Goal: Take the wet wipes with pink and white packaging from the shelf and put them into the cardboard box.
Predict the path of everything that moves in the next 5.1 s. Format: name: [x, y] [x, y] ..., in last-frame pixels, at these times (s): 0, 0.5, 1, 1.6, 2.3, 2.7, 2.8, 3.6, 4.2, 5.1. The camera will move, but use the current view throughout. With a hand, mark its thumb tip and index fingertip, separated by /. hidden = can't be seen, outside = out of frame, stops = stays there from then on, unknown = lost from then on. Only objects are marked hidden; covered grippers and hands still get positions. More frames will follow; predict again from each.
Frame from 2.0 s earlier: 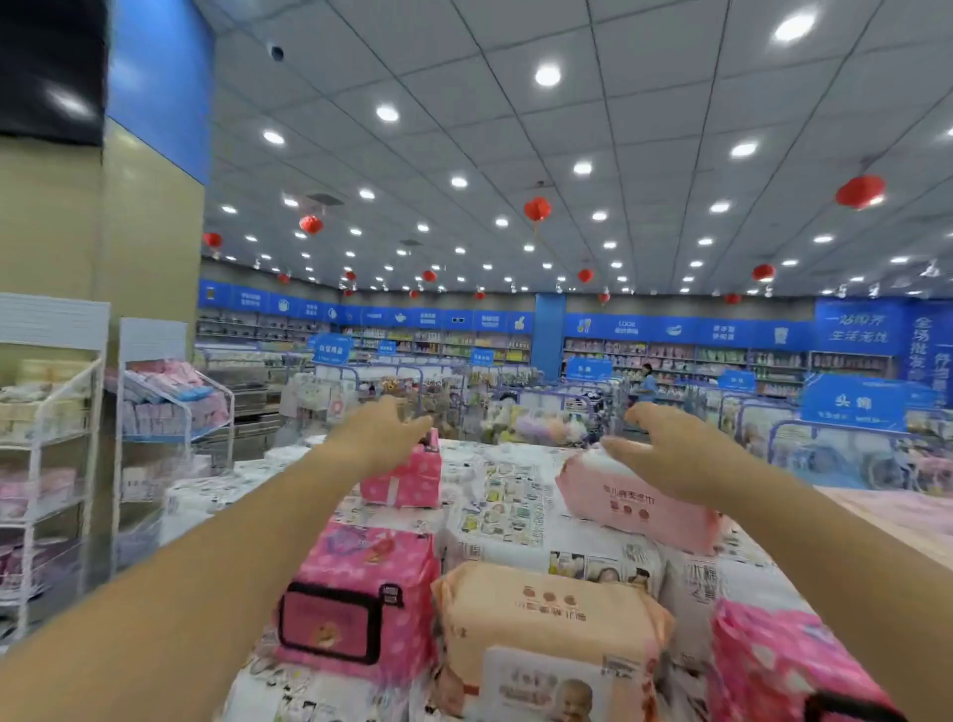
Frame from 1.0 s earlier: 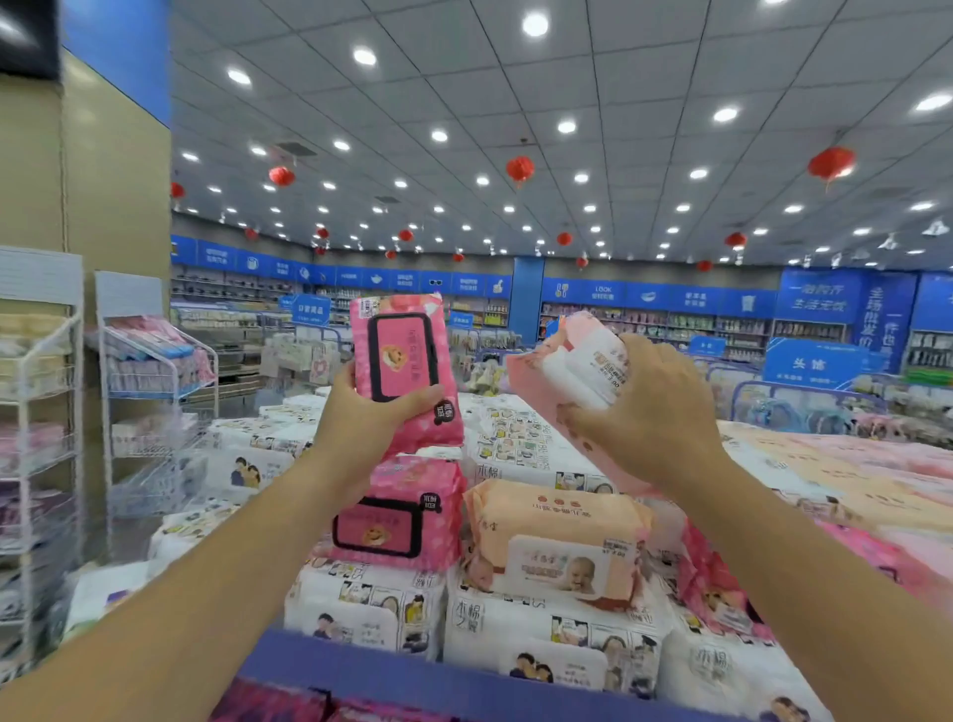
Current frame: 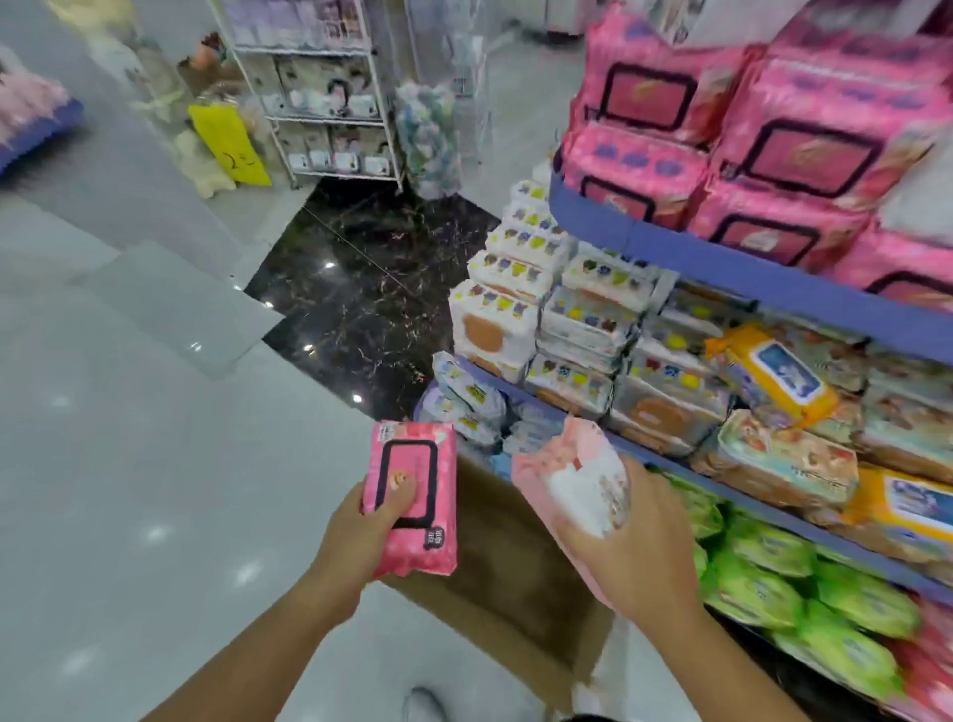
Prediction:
hot pink wipes pack with black-rimmed lid: [412, 496] [433, 497] [456, 502] [462, 491] [448, 475] [448, 475] [448, 475] hidden hidden hidden
pale pink wipes pack with white lid: [581, 499] [494, 547] [502, 527] [501, 520] [490, 511] stops
left hand: [418, 476]/[417, 477] [449, 498]/[438, 503] [456, 514]/[466, 502] [454, 498]/[469, 493] [467, 482]/[468, 489] [462, 406]/[470, 411] [469, 344]/[478, 353] outside outside unknown
right hand: [546, 502]/[594, 485] [476, 540]/[520, 523] [499, 549]/[514, 522] [501, 534]/[505, 516] [504, 508]/[504, 516] [538, 458]/[542, 457] [557, 409]/[563, 409] outside unknown

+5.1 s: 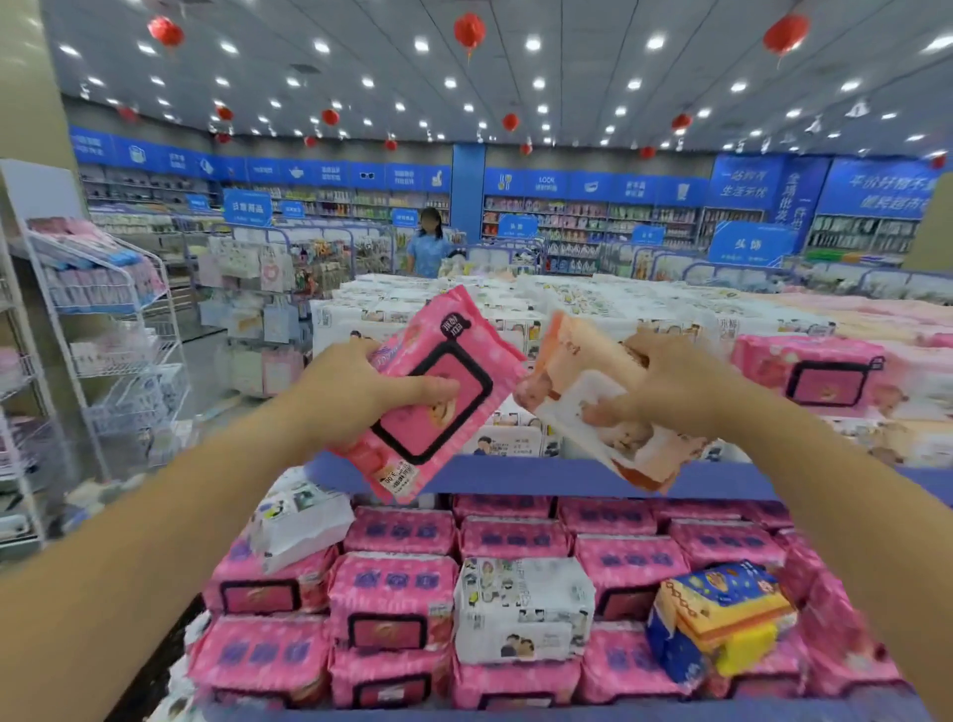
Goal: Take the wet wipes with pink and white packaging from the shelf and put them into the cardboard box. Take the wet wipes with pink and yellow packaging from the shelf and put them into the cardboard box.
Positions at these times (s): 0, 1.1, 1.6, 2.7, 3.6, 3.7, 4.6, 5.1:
hot pink wipes pack with black-rimmed lid: [432, 393] outside outside outside outside stops
peach baby wipes pack with white lid: [608, 399] outside outside outside stops
left hand: [445, 400]/[417, 393] outside outside outside outside outside [620, 642]/[637, 647] outside
right hand: [576, 421]/[611, 392] outside outside outside outside outside outside outside

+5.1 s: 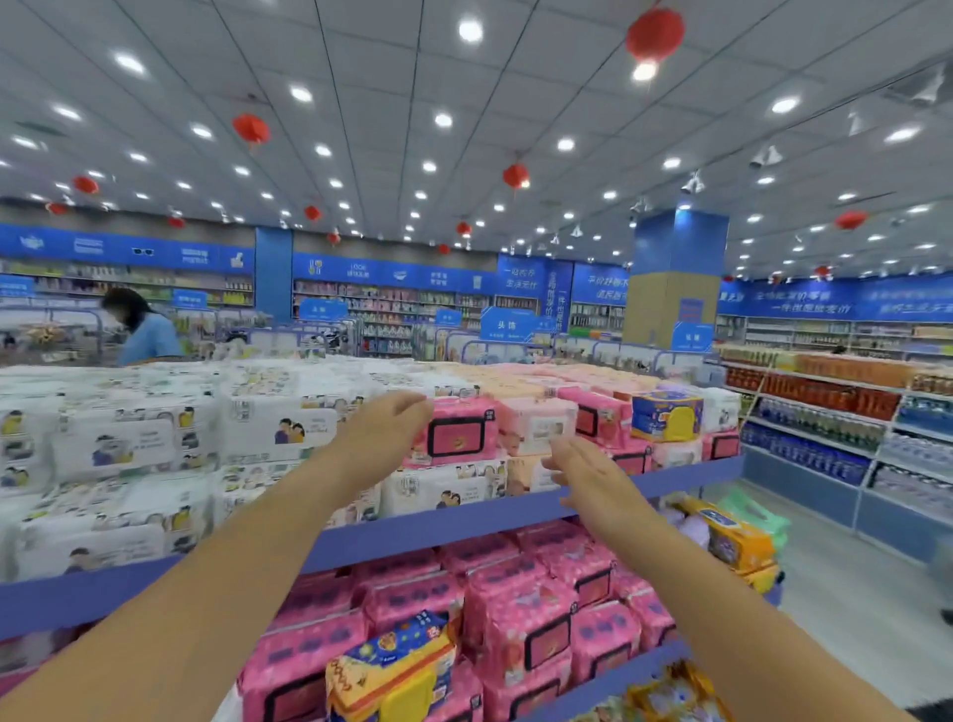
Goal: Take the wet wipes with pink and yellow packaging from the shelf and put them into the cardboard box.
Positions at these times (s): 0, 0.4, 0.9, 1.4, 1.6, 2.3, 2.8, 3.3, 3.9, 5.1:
hot pink wipes pack with black-rimmed lid: [451, 430] [451, 430] [457, 430] [404, 483] outside hidden hidden hidden hidden hidden
pale pink wipes pack with white lid: [536, 424] [536, 424] [541, 420] [547, 455] [448, 613] hidden hidden hidden outside hidden
left hand: [433, 395]/[441, 401] [485, 383]/[470, 386] [479, 445]/[445, 411] [442, 511]/[386, 456] outside unknown
right hand: [553, 434]/[540, 434] [558, 382]/[550, 386] [542, 436]/[533, 407] [542, 480]/[532, 437] [456, 655]/[417, 565] unknown

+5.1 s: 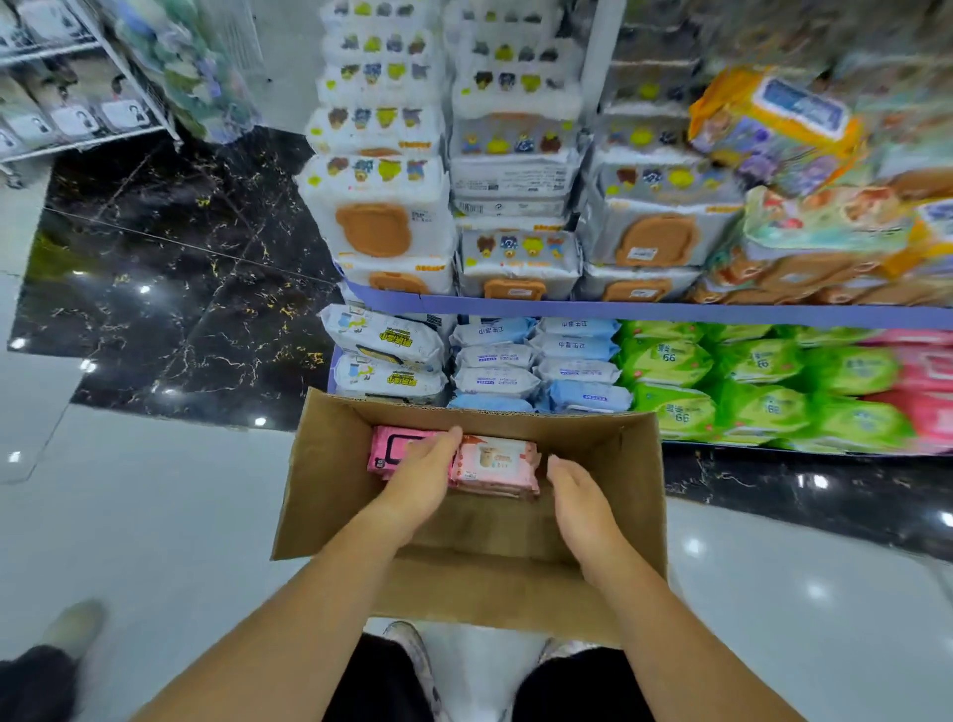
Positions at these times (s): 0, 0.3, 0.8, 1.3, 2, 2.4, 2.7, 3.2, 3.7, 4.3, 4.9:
left hand: [457, 420]/[463, 428] [621, 215]/[582, 251] unknown
right hand: [561, 453]/[546, 456] [857, 333]/[793, 339] unknown

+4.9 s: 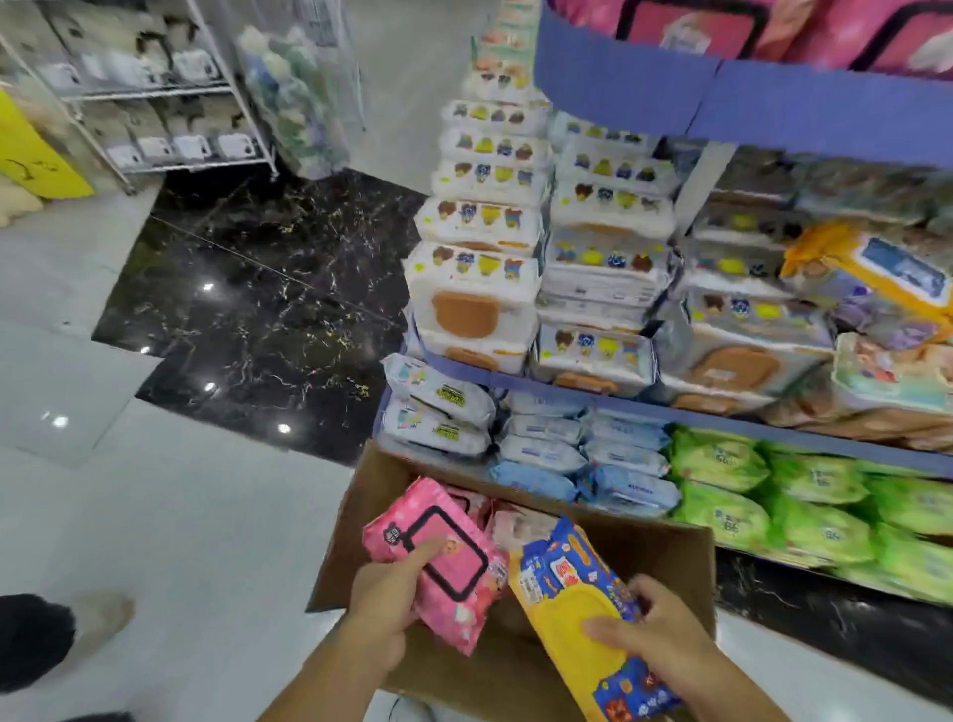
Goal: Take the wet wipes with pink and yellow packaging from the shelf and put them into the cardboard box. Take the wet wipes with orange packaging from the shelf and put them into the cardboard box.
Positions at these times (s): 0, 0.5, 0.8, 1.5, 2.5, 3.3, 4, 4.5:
hot pink wipes pack with black-rimmed lid: [438, 560] [439, 505] [440, 504] [440, 505] [455, 507] stops
blue wipes pack with yellow lid: [588, 625] [534, 552] [532, 529] [524, 524] [531, 534] stops
orange wipes pack with blue label: [876, 277] [876, 277] [876, 277] [876, 277] [876, 277] [876, 277] outside [672, 557]
orange wipes pack with blue label: hidden hidden hidden hidden outside outside outside [947, 547]
left hand: [457, 553]/[440, 552] [440, 500]/[435, 507] [435, 492]/[442, 507] [450, 504]/[447, 519] [865, 293]/[796, 277] [941, 233]/[893, 286] outside [686, 537]/[656, 523]
right hand: [583, 639]/[614, 622] [528, 544]/[539, 533] [530, 520]/[574, 531] [553, 508]/[564, 519] outside outside outside outside

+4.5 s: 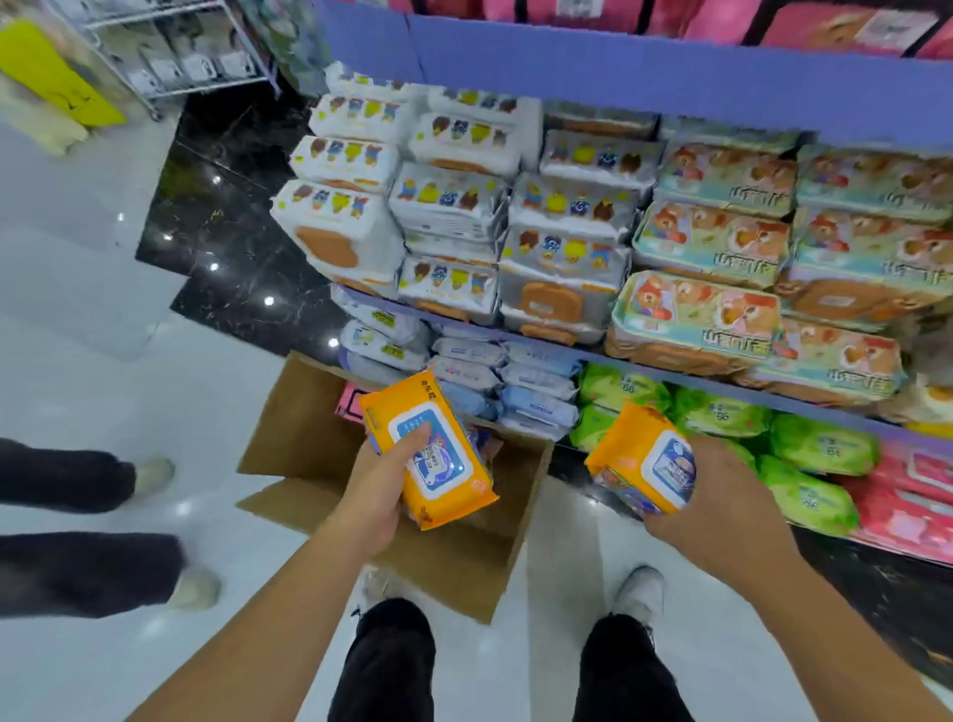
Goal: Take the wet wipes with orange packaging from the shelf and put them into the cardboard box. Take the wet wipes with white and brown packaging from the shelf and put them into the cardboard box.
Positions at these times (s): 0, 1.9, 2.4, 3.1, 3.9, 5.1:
orange wipes pack with blue label: [427, 450] hidden [379, 455] [379, 455] hidden hidden
orange wipes pack with blue label: [648, 462] [432, 477] [432, 477] [432, 477] hidden hidden

